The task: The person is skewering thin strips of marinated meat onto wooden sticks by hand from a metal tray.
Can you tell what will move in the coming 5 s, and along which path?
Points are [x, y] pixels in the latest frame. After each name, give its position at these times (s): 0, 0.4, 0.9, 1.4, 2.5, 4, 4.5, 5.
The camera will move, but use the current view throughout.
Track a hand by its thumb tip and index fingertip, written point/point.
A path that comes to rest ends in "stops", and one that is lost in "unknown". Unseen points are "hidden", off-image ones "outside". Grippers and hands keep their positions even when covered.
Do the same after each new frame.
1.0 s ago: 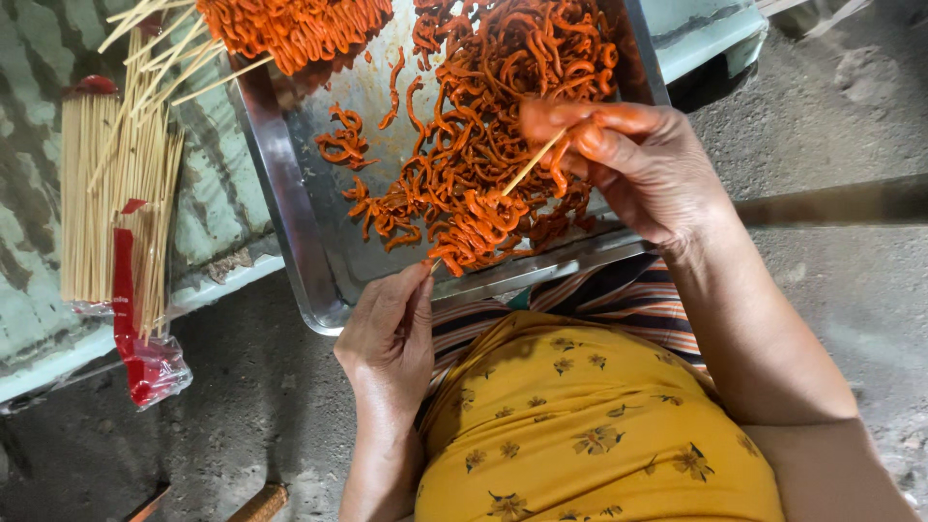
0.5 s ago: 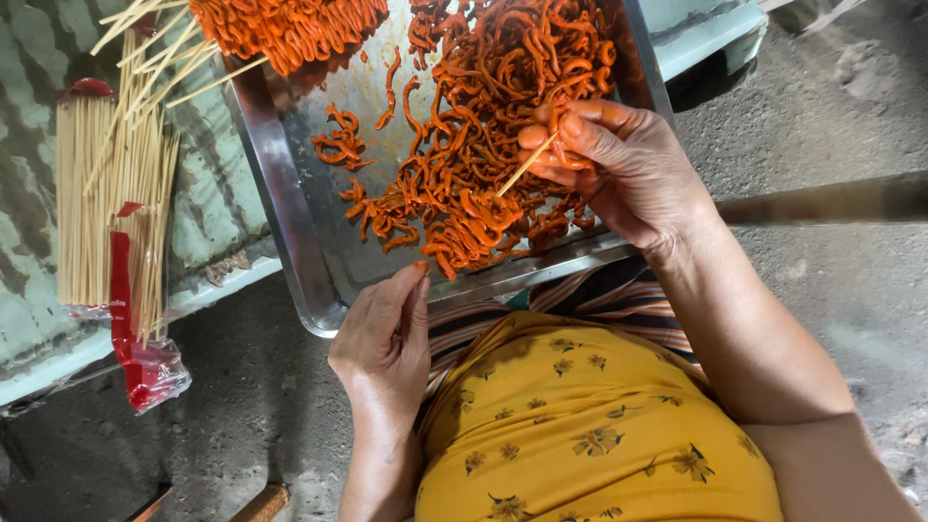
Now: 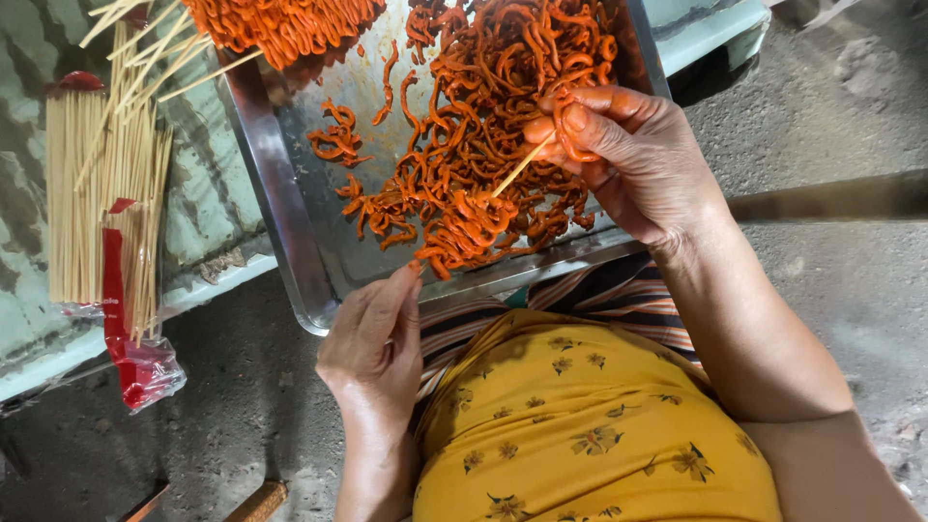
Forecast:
wooden skewer with threaded meat: [476, 216] [471, 221] [473, 211] [479, 209] [480, 206] [478, 181] [405, 165] [395, 160]
orange marinated meat strip: [568, 130] [560, 147] [542, 139] [545, 128] [550, 123] hidden hidden hidden
left hand: [415, 288]/[407, 270] [402, 287]/[396, 268] [417, 280]/[406, 265] [428, 277]/[418, 262] [426, 279]/[417, 263] [424, 252]/[414, 244] [369, 243]/[358, 232] [360, 240]/[350, 229]
right hand: [583, 115]/[572, 100] [568, 141]/[554, 119] [614, 106]/[618, 75] [594, 120]/[585, 102] [583, 136]/[585, 104] [653, 102]/[651, 80] [557, 166]/[563, 152] [597, 148]/[595, 134]

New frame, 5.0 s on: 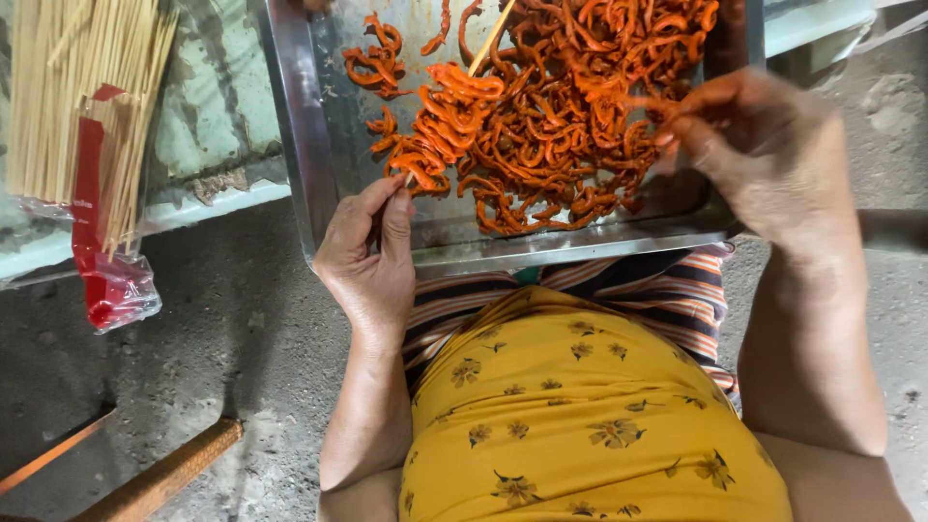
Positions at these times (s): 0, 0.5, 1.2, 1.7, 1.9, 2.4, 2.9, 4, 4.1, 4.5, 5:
wooden skewer with threaded meat: [455, 107] [458, 105] [454, 110] [459, 108] [464, 107] [466, 109] [455, 119] [498, 141] [527, 162] [540, 181] [537, 182]
orange marinated meat strip: hidden hidden hidden hidden hidden [544, 149] [610, 127] [648, 128] [634, 129] [642, 126] [636, 132]
left hand: [403, 191]/[394, 177] [408, 191]/[399, 177] [403, 193]/[395, 180] [404, 191]/[397, 179] [410, 191]/[399, 178] [411, 194]/[402, 180] [408, 198]/[400, 185] [437, 213]/[430, 198] [450, 224]/[441, 210] [461, 238]/[454, 226] [456, 248]/[452, 232]
right hand: [678, 127]/[680, 110] [557, 150]/[547, 127] [661, 151]/[645, 144] [654, 153]/[647, 136] [630, 163]/[631, 137] [544, 166]/[557, 149] [671, 116]/[655, 101] [674, 101]/[666, 75] [662, 108]/[648, 90] [670, 100]/[643, 88] [662, 108]/[646, 95]

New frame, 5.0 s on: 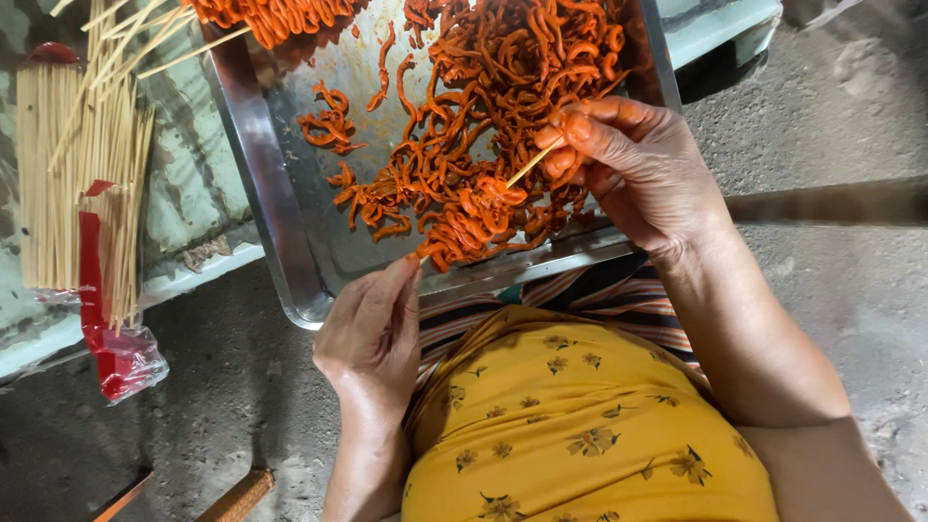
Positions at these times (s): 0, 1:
wooden skewer with threaded meat: [483, 207] [464, 196]
orange marinated meat strip: [568, 148] [547, 127]
right hand: [586, 124]/[572, 113] [588, 144]/[599, 125]

